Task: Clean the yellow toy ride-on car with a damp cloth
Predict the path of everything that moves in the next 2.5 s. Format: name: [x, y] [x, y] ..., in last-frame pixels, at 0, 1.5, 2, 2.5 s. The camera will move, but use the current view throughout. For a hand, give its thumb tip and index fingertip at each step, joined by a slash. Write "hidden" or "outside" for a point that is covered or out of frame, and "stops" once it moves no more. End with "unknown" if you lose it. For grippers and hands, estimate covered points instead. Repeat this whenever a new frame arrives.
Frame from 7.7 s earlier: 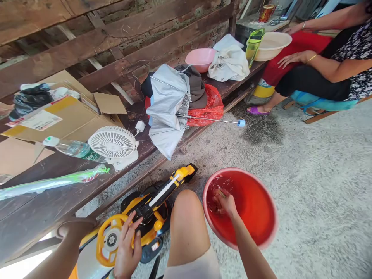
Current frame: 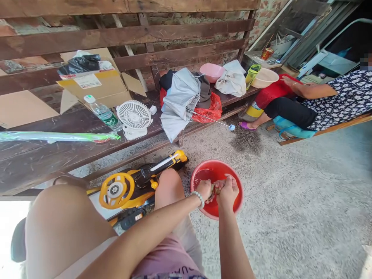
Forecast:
yellow patterned cloth: [213, 191] [122, 189] [100, 186] [92, 183]
left hand: [209, 181]/[215, 188] [122, 192]/[119, 179] [89, 187]/[100, 182] [78, 174]/[86, 167]
right hand: [229, 173]/[226, 177] [115, 175]/[125, 169] [95, 172]/[106, 163] [101, 197]/[108, 187]

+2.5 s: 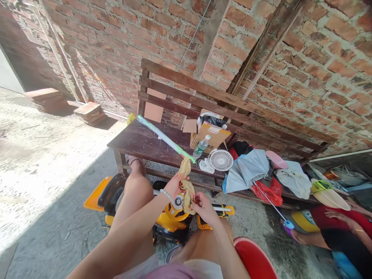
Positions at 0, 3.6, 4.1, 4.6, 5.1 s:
yellow patterned cloth: [187, 186] [206, 226] [199, 213] [194, 224] [177, 201]
left hand: [185, 174]/[187, 172] [203, 192]/[197, 192] [195, 193]/[194, 200] unknown

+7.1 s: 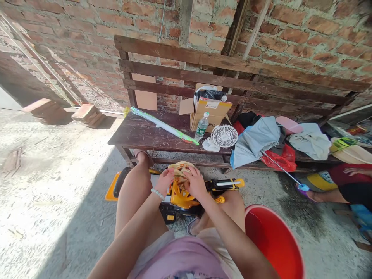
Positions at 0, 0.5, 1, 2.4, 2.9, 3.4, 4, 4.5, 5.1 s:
yellow patterned cloth: [181, 174] [192, 182] [209, 188] hidden [229, 210] [250, 182] [217, 200] [225, 191] [232, 182]
left hand: [174, 171]/[173, 170] [175, 171]/[174, 168] [177, 171]/[175, 169] [176, 168]/[173, 169] [176, 167]/[172, 167] [177, 169]/[173, 169] [177, 169]/[174, 169] [182, 189]/[183, 180] [183, 197]/[185, 188]
right hand: [188, 183]/[183, 174] [196, 194]/[193, 188] [211, 181]/[209, 178] unknown

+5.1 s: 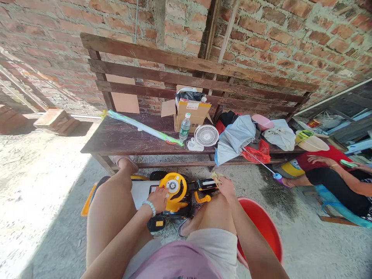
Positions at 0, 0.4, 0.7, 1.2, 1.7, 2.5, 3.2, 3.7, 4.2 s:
yellow patterned cloth: [217, 180] [171, 178] [164, 181] [171, 178] [163, 176] [170, 179] [180, 200] [181, 194] [156, 153]
left hand: [169, 202]/[171, 192] [165, 197]/[167, 191] [158, 185]/[160, 180] [157, 184]/[159, 176] [160, 180]/[160, 173] [160, 183]/[161, 175] [170, 199]/[169, 182] [160, 186]/[156, 165] [150, 182]/[150, 162]
right hand: [221, 183]/[216, 178] [175, 190]/[170, 183] [160, 198]/[157, 189] [173, 187]/[171, 183] [161, 187]/[159, 182] [171, 183]/[169, 174] [182, 205]/[179, 197] [177, 189]/[175, 186] [158, 158]/[157, 154]

